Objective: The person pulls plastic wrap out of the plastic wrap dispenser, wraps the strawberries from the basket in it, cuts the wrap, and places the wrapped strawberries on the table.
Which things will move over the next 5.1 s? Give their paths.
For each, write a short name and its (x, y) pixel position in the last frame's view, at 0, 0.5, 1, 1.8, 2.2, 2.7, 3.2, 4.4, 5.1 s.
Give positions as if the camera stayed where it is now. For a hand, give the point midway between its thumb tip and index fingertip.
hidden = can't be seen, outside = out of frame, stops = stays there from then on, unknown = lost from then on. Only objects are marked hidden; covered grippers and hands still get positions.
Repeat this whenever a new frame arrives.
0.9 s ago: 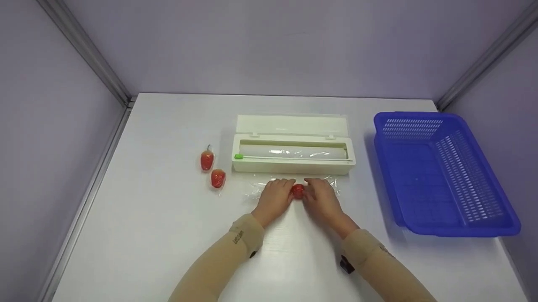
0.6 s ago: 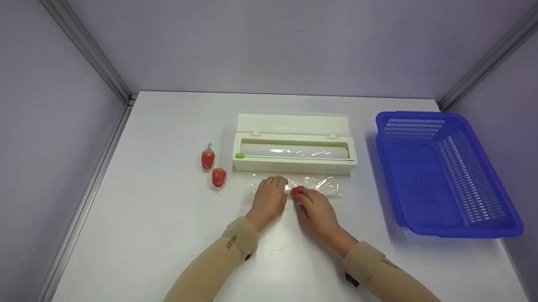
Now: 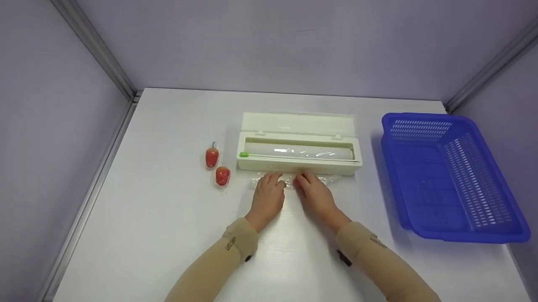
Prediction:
red strawberry: (296, 182) (298, 185) (298, 188) (298, 191) (301, 193) (295, 191) (280, 194) (199, 190) (193, 187)
clear plastic wrap sheet: (293, 180) (297, 183) (301, 184) (299, 185) (300, 186) (295, 185) (280, 190) (201, 187) (194, 184)
left hand: (283, 186) (285, 178) (298, 187) (299, 191) (295, 191) (295, 186) (278, 191) (197, 189) (192, 187)
right hand: (297, 179) (300, 182) (302, 185) (304, 184) (306, 183) (301, 181) (283, 188) (204, 187) (198, 187)

